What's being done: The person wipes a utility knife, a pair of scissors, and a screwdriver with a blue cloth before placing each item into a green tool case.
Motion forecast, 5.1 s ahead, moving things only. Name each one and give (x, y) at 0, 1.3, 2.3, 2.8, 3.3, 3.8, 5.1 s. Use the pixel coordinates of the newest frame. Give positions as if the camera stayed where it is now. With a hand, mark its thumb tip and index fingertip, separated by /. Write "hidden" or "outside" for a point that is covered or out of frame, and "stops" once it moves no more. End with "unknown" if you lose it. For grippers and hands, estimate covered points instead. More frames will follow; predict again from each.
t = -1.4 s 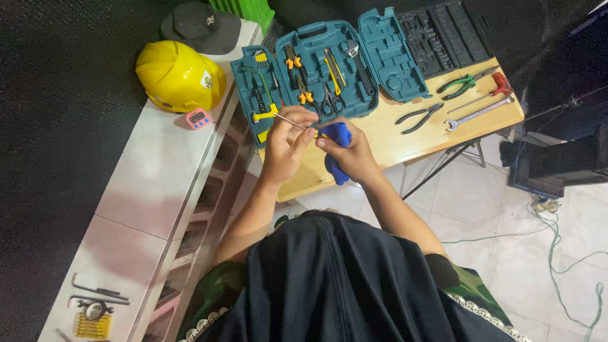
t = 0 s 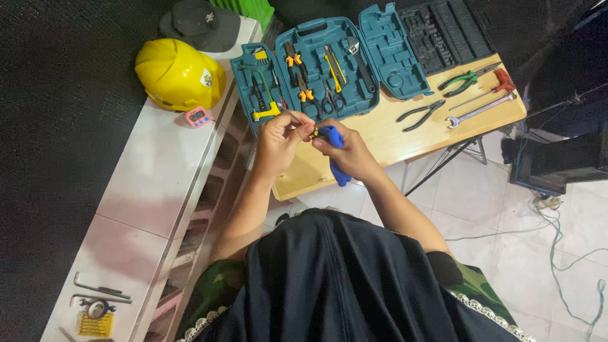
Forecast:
blue cloth: (335, 152) (342, 143) (362, 130) (334, 132) (332, 132) (328, 142) (319, 162)
small yellow-handled screwdriver: (310, 129) (312, 117) (332, 132) (320, 140) (310, 134) (326, 114) (280, 121)
left hand: (310, 126)/(310, 123) (317, 122)/(319, 110) (321, 138)/(328, 134) (320, 147)/(322, 132) (304, 127)/(304, 124) (312, 137)/(316, 133) (273, 114)/(277, 115)
right hand: (314, 141)/(314, 132) (325, 133)/(331, 136) (371, 95)/(362, 94) (317, 127)/(336, 122) (341, 111)/(327, 104) (314, 119)/(316, 115) (296, 142)/(305, 152)

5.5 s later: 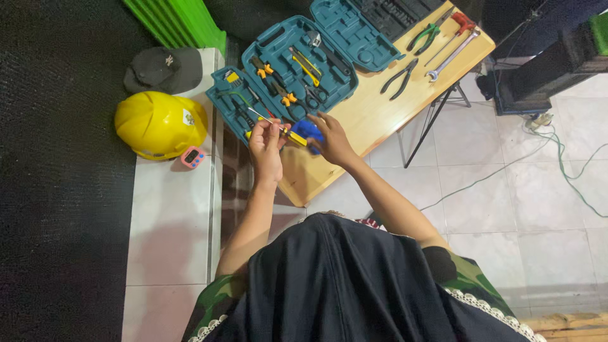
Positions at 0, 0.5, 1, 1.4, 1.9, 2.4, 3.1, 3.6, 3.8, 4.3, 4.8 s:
small yellow-handled screwdriver: (281, 129) (382, 95) (424, 72) (403, 47) (390, 0) (360, 9) (341, 7) (340, 4) (340, 4) (339, 7) (335, 1)
left hand: (274, 125)/(277, 125) (365, 96)/(366, 96) (407, 86)/(404, 78) (390, 65)/(386, 59) (368, 28)/outside (359, 47)/(362, 43) (335, 36)/(336, 13) (334, 39)/(335, 17) (335, 39)/(335, 17) (335, 37)/(334, 19) (347, 59)/(341, 37)
right hand: (307, 140)/(310, 115) (390, 117)/(383, 109) (423, 97)/(419, 91) (403, 71)/(400, 62) (388, 19)/(385, 13) (359, 34)/(359, 31) (344, 33)/(345, 31) (349, 36)/(346, 32) (350, 35)/(345, 32) (351, 36)/(344, 35) (375, 41)/(372, 27)

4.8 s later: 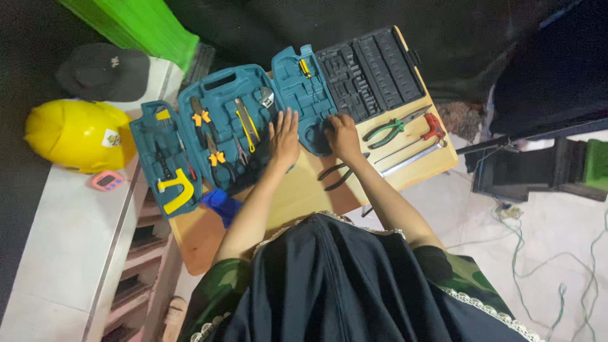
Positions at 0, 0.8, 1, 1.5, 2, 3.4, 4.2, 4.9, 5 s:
left hand: (296, 136)/(294, 111) (226, 283)/(194, 273) (195, 327)/(157, 327) outside outside outside outside outside outside
right hand: (328, 132)/(328, 116) (246, 246)/(237, 227) (209, 283)/(193, 270) outside outside outside outside outside outside

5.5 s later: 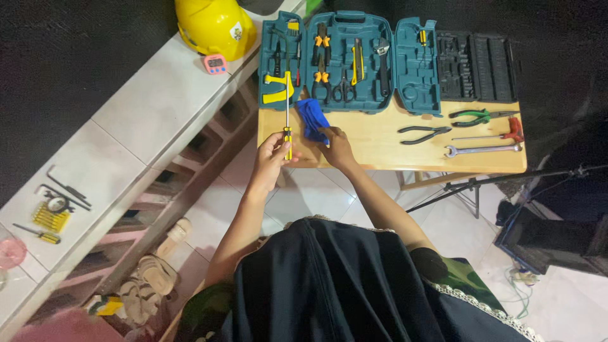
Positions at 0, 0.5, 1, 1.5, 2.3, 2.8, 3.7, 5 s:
blue cloth: (313, 120) (317, 116) (322, 121) (343, 93) (423, 123) (464, 132) (409, 130) (400, 128)
long yellow-handled flathead screwdriver: (287, 122) (310, 107) (312, 87) (345, 91) (397, 137) (395, 139) (407, 131) (410, 126)
left hand: (289, 143)/(292, 136) (308, 128)/(310, 122) (308, 112)/(312, 108) (327, 120)/(335, 116) (374, 144)/(370, 158) (373, 147)/(367, 159) (364, 127)/(370, 150) (372, 148)/(377, 151)
right hand: (318, 145)/(320, 128) (316, 136)/(320, 126) (313, 135)/(323, 120) (342, 101)/(336, 96) (452, 113)/(424, 117) (506, 130)/(478, 122) (411, 129)/(392, 123) (403, 126)/(390, 123)

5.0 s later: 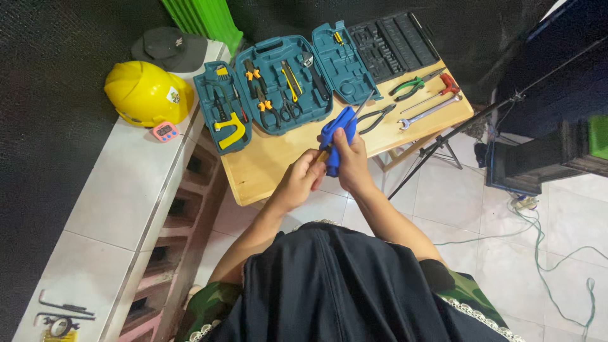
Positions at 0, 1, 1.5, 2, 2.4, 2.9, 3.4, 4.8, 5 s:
blue cloth: (337, 135) (330, 129) (331, 133) (323, 134) (308, 137) (295, 160) (301, 160) (310, 155) (313, 153)
long yellow-handled flathead screwdriver: (339, 134) (335, 124) (336, 126) (328, 127) (297, 113) (277, 152) (286, 144) (282, 118) (280, 117)
left hand: (322, 161)/(329, 161) (321, 163)/(319, 161) (314, 159)/(322, 170) (298, 156)/(309, 177) (277, 134)/(279, 117) (227, 105)/(238, 134) (244, 95)/(260, 124) (295, 131)/(290, 111) (293, 129)/(284, 107)
right hand: (340, 130)/(330, 131) (335, 121)/(325, 123) (336, 126)/(324, 128) (327, 133)/(313, 132) (303, 146)/(308, 135) (288, 166)/(289, 166) (296, 157)/(292, 161) (303, 145)/(303, 151) (307, 148)/(306, 151)

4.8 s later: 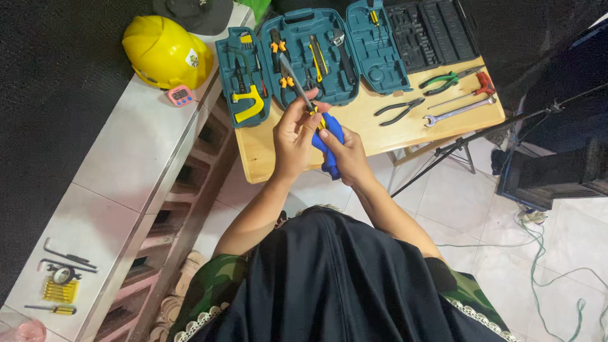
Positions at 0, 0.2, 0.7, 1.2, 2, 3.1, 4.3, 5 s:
blue cloth: (329, 143) (332, 140) (344, 131) (345, 141) (422, 105) (260, 132) (267, 135) (291, 119)
long yellow-handled flathead screwdriver: (306, 100) (304, 98) (354, 109) (349, 121) (326, 120) (245, 124) (235, 92) (278, 111)
left hand: (318, 115)/(316, 93) (318, 114)/(311, 88) (330, 129)/(323, 95) (340, 149)/(333, 111) (324, 143)/(316, 135) (221, 98)/(234, 101) (237, 85)/(238, 76) (276, 124)/(276, 115)
right hand: (323, 131)/(322, 137) (327, 134)/(325, 137) (340, 127)/(331, 121) (338, 129)/(339, 126) (451, 92)/(437, 83) (259, 140)/(268, 133) (261, 121)/(267, 121) (298, 105)/(299, 99)

